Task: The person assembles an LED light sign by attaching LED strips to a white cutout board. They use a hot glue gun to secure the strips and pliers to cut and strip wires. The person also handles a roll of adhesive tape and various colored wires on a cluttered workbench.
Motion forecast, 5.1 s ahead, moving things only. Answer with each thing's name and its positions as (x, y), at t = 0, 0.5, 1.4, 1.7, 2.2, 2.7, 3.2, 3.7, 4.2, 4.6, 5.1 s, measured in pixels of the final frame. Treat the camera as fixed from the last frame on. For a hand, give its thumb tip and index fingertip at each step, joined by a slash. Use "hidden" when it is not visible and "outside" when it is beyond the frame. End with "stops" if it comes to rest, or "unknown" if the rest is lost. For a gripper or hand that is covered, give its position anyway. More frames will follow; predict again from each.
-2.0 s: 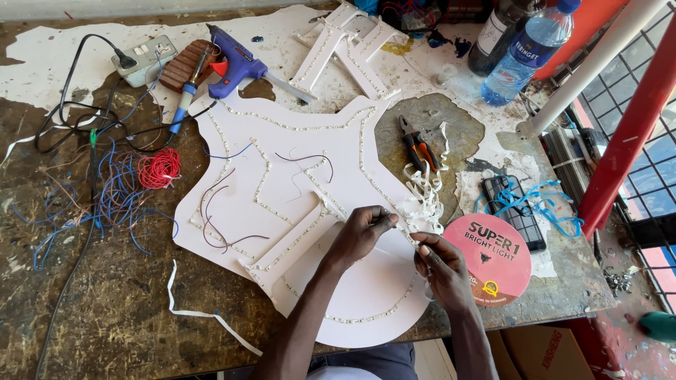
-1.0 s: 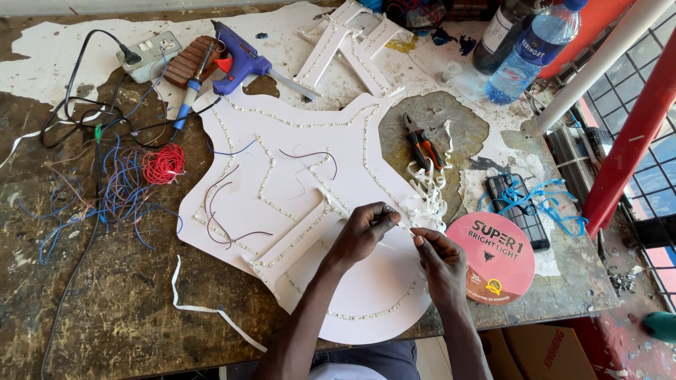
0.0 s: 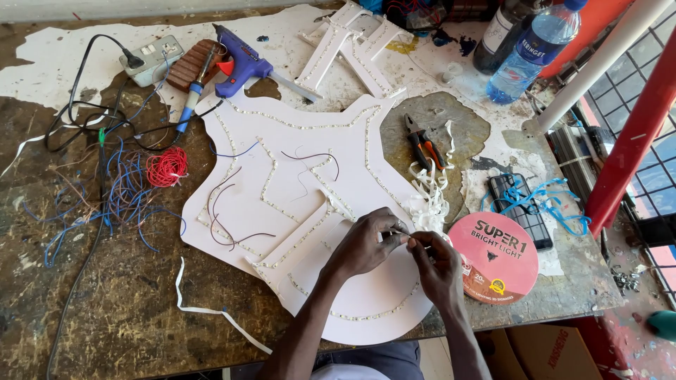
pink and white LED strip reel: (491, 256) (491, 256) (491, 256) (492, 257) (628, 233) (489, 208) (477, 210) (471, 207) (397, 232) (403, 225) (392, 261)
left hand: (407, 238)/(405, 236) (400, 237)/(402, 237) (377, 212)/(365, 184) (456, 285)/(454, 238) (379, 220)/(395, 210) (426, 236)/(412, 187) (463, 266)/(452, 274) (451, 255)/(443, 271) (384, 205)/(388, 203) (354, 213)/(376, 194) (380, 252)/(387, 230)
right hand: (412, 240)/(409, 239) (405, 243)/(403, 235) (494, 228)/(504, 206) (516, 267)/(549, 255) (647, 266)/(661, 239) (519, 222)/(502, 213) (465, 224)/(465, 211) (470, 223)/(460, 212) (422, 246)/(436, 250) (430, 240)/(434, 247) (439, 220)/(438, 190)

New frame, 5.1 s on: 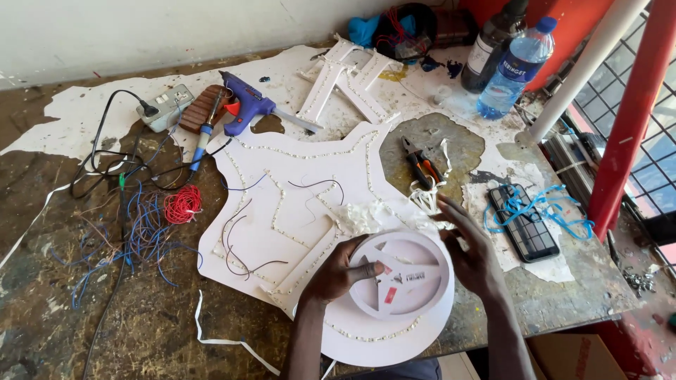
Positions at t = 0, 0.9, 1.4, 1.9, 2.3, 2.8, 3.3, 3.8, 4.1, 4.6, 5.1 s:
pink and white LED strip reel: (399, 274) (349, 212) (419, 196) (462, 139) (462, 139) (462, 139) (462, 139) (462, 169) (443, 203) (451, 226) (460, 211)
tangle of white backing strips: (427, 201) (427, 201) (427, 199) (428, 198) (418, 254) (386, 271) (612, 238) (416, 264) (458, 235) (579, 225) outside
left hand: (387, 268)/(392, 246) (329, 220)/(316, 206) (363, 228)/(353, 207) (423, 248)/(412, 199) (396, 261)/(411, 250) (357, 254)/(364, 255) (460, 252)/(465, 259) (415, 225)/(421, 233) (439, 240)/(451, 226) (420, 243)/(433, 216) (420, 219)/(432, 211)
right hand: (441, 233)/(437, 204) (393, 276)/(385, 256) (442, 222)/(436, 227) (436, 219)/(434, 214) (430, 257)/(424, 247) (420, 277)/(403, 264) (621, 237)/(602, 213) (415, 287)/(409, 277) (455, 255)/(450, 250) (567, 234)/(566, 233) outside

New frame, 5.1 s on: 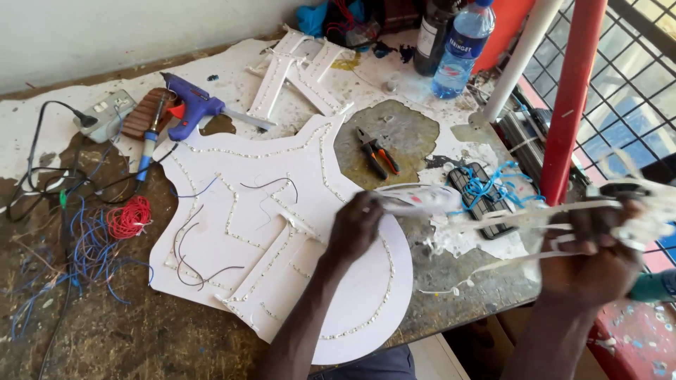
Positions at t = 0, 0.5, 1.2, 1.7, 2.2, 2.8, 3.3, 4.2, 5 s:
pink and white LED strip reel: (416, 199) (344, 151) (399, 160) (425, 162) (411, 117) stops
tangle of white backing strips: (625, 216) (523, 204) (481, 166) stops
white letter I cutout with LEDs: (262, 264) (262, 264) (262, 264) (262, 264) (262, 264) (275, 251) (296, 240) (349, 243) (332, 241)
thin dark brown wire piece: (198, 278) (198, 278) (198, 278) (198, 278) (198, 278) (198, 278) (198, 278) (198, 278) (240, 252)
left hand: (375, 212)/(385, 203) (319, 174)/(322, 174) (388, 176)/(391, 172) (406, 202)/(416, 181) (324, 263)/(328, 250) (281, 278)/(271, 260) (296, 262)/(287, 245) (160, 272)/(163, 262) (230, 259)/(235, 256)
right hand: (617, 216)/(632, 211) (485, 211)/(491, 209) (510, 208)/(504, 182) (414, 226)/(414, 202) (390, 210)/(381, 199) (292, 213)/(290, 200) (321, 227)/(327, 208) (337, 212)/(333, 188) (258, 252)/(256, 241)

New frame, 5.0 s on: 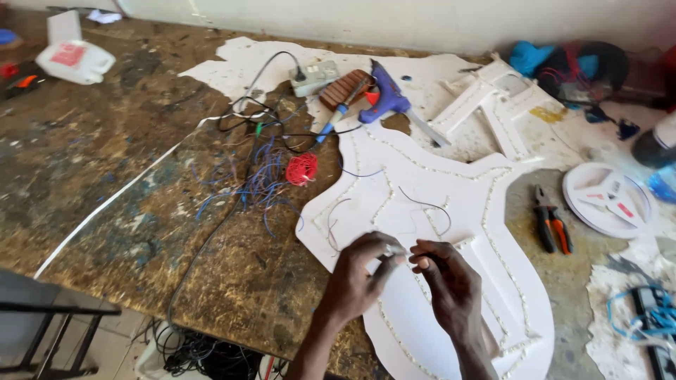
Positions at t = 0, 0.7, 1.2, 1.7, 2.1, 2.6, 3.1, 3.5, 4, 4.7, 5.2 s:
white letter I cutout with LEDs: (492, 292) (492, 292) (492, 292) (492, 292) (492, 292) (492, 292) (492, 292) (492, 292) (474, 274) (481, 295) (481, 295)
thin dark brown wire piece: (407, 253) (390, 261) (416, 246) stops
thin reddish-brown wire piece: (328, 224) (328, 224) (325, 231) (332, 237) stops
short blue wire piece: (363, 175) (363, 175) (363, 175) (363, 175) (356, 224) (400, 285) (408, 284) stops
left hand: (402, 257)/(403, 255) (317, 253)/(322, 253) (288, 257)/(296, 253) (307, 257)/(313, 252) (341, 245)/(351, 229) (366, 276)/(373, 264) (352, 282)/(358, 273) (334, 273)/(340, 265) (349, 261)/(347, 239) (387, 274)/(390, 247) (388, 271)/(391, 247)
right hand: (422, 262)/(418, 249) (441, 231)/(464, 214) (361, 243)/(365, 242) (369, 190)/(369, 169) (370, 229)/(370, 230) (430, 299)/(428, 294) (439, 304)/(437, 292) (476, 298)/(476, 288) (460, 301)/(470, 279) (529, 304)/(525, 279) (528, 302)/(524, 291)

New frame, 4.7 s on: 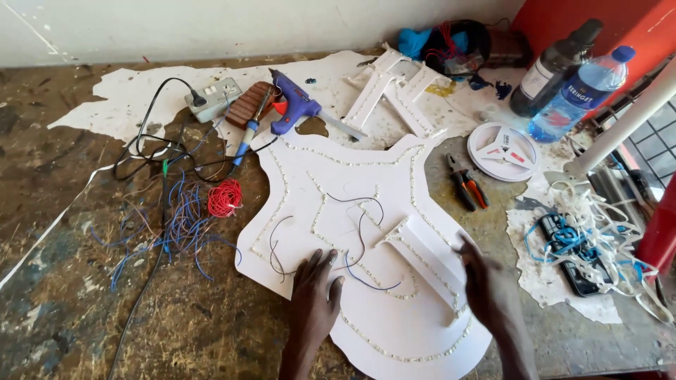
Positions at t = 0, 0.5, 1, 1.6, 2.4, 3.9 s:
white letter I cutout with LEDs: (428, 266) (428, 266) (424, 255) (444, 242) (442, 217) (479, 223)
left hand: (340, 278)/(335, 251) (339, 275)/(335, 251) (294, 281)/(294, 273) (304, 296)/(306, 287) (304, 299)/(306, 291) (310, 300)/(309, 295)
right hand: (468, 262)/(459, 240) (467, 259)/(461, 251) (432, 288)/(441, 253) (451, 264)/(463, 241) (448, 232)/(455, 220) (476, 243)/(486, 237)

